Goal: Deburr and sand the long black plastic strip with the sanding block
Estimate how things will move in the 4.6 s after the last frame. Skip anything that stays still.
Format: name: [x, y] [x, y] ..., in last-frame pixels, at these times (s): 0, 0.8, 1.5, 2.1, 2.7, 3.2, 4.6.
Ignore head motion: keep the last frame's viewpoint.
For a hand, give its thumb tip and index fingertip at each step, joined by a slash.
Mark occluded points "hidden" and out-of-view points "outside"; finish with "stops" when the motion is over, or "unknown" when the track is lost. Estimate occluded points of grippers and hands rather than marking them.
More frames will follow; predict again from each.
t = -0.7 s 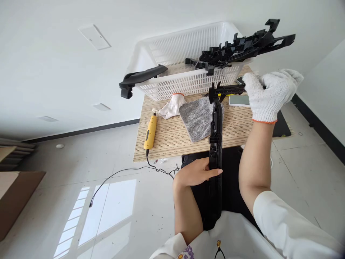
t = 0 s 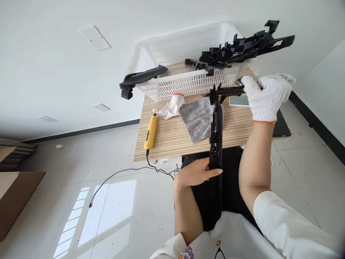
long black plastic strip: [216, 155] [216, 155] [200, 146] [186, 142] [192, 139] [196, 141] [200, 143]
black caliper: [233, 91] [233, 93] [240, 70] [200, 75] [218, 76] [205, 91] [213, 98]
left hand: [223, 170]/[217, 173] [223, 171]/[218, 172] [209, 164]/[206, 165] [189, 140]/[191, 141] [198, 145]/[199, 146] [202, 147]/[201, 148] [206, 151]/[207, 152]
right hand: [245, 76]/[255, 94] [246, 75]/[254, 93] [255, 57]/[256, 88] [208, 88]/[215, 100] [212, 89]/[220, 93] [210, 100]/[208, 87] [222, 102]/[221, 88]

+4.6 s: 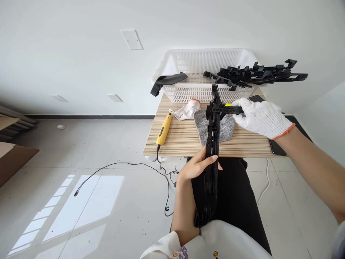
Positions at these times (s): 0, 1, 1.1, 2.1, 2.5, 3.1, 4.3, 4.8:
long black plastic strip: [212, 147] [218, 125] [216, 123] [212, 120] stops
black caliper: [229, 110] [221, 100] [224, 99] [231, 109] [229, 110] [230, 110] [226, 122] [224, 126]
left hand: [218, 155]/[217, 157] [220, 164]/[218, 162] [216, 160]/[212, 160] [212, 158]/[209, 157] stops
right hand: [237, 115]/[237, 103] [214, 116]/[225, 125] [219, 111]/[226, 116] [237, 114]/[243, 86] [241, 118]/[240, 95] [241, 119]/[240, 103] [233, 127]/[231, 108] [235, 130]/[228, 112]

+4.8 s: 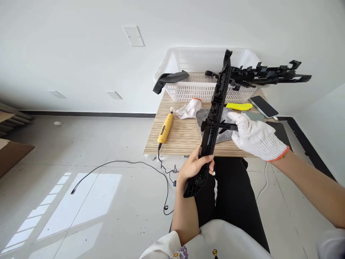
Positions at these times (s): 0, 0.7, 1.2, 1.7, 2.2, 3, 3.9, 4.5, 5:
long black plastic strip: [215, 119] [213, 119] [213, 119] [214, 119] [215, 117] [205, 80] [206, 88] stops
black caliper: [227, 126] [227, 125] [227, 126] [227, 125] [215, 122] [231, 107] [222, 111] [223, 114] [225, 113]
left hand: [214, 156]/[209, 158] [213, 155]/[208, 157] [213, 155]/[209, 156] [213, 155]/[209, 156] [216, 158]/[213, 159] [198, 153]/[200, 131] [199, 151]/[203, 133] stops
right hand: [238, 130]/[232, 112] [236, 130]/[242, 125] [237, 129]/[243, 126] [237, 128]/[243, 125] [206, 138]/[216, 145] [233, 115]/[240, 89] [235, 116]/[234, 96] [235, 115]/[234, 106] [233, 120]/[237, 96]

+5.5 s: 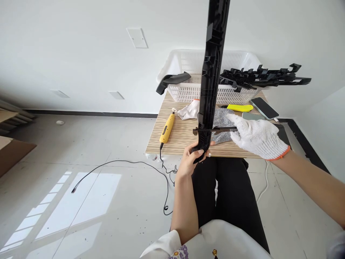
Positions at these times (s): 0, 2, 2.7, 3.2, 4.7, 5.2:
long black plastic strip: [211, 76] [207, 101] [207, 98] [206, 98] [211, 99] [212, 99]
left hand: [204, 150]/[209, 145] [203, 147]/[197, 140] [205, 142]/[195, 141] [205, 143]/[195, 142] [208, 146]/[198, 143] [207, 146]/[198, 143]
right hand: [232, 129]/[231, 114] [225, 133]/[235, 133] [229, 134]/[235, 135] [228, 134]/[237, 134] [233, 131]/[241, 132] [233, 131]/[241, 133]

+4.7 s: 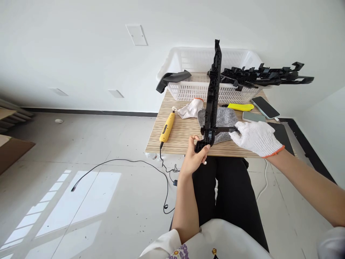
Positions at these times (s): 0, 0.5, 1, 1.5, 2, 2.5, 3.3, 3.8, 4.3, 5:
black caliper: [225, 129] [226, 130] [226, 130] [226, 129] [226, 130] [226, 130] [228, 126] [243, 112] [236, 121] [226, 124]
left hand: [208, 145]/[198, 142] [208, 145]/[199, 142] [209, 145]/[199, 142] [209, 145]/[199, 142] [209, 146]/[199, 142] [209, 145]/[199, 142] [209, 145]/[199, 142] [208, 145]/[199, 142] [209, 145]/[200, 140] [205, 138]/[205, 141]
right hand: [233, 130]/[242, 132] [233, 130]/[242, 132] [234, 130]/[242, 132] [233, 130]/[242, 132] [234, 130]/[242, 132] [233, 131]/[242, 132] [235, 128]/[244, 129] [251, 120]/[261, 124] [236, 129]/[235, 122] [243, 108]/[243, 103]

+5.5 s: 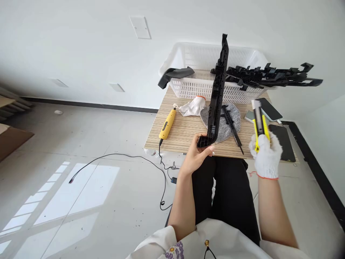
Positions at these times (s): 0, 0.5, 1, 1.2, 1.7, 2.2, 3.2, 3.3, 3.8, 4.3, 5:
yellow utility knife: [261, 128] [231, 146] [227, 141] [228, 141] [229, 141] [229, 140] [229, 140] [229, 146] [229, 143] [231, 139] [240, 142]
left hand: [213, 145]/[207, 137] [213, 146]/[208, 138] [212, 147]/[206, 139] [212, 146]/[205, 138] [211, 146]/[205, 138] [204, 140]/[204, 138] [203, 142]/[203, 138] [206, 142]/[203, 138] [197, 136]/[204, 138] [201, 138]/[203, 139] [223, 143]/[220, 144]
right hand: [260, 135]/[258, 131] [230, 149]/[232, 143] [227, 149]/[229, 142] [228, 148]/[230, 142] [230, 148]/[230, 140] [230, 148]/[231, 139] [230, 149]/[230, 141] [231, 149]/[230, 141] [229, 150]/[229, 142] [232, 146]/[233, 138] [242, 149]/[243, 141]

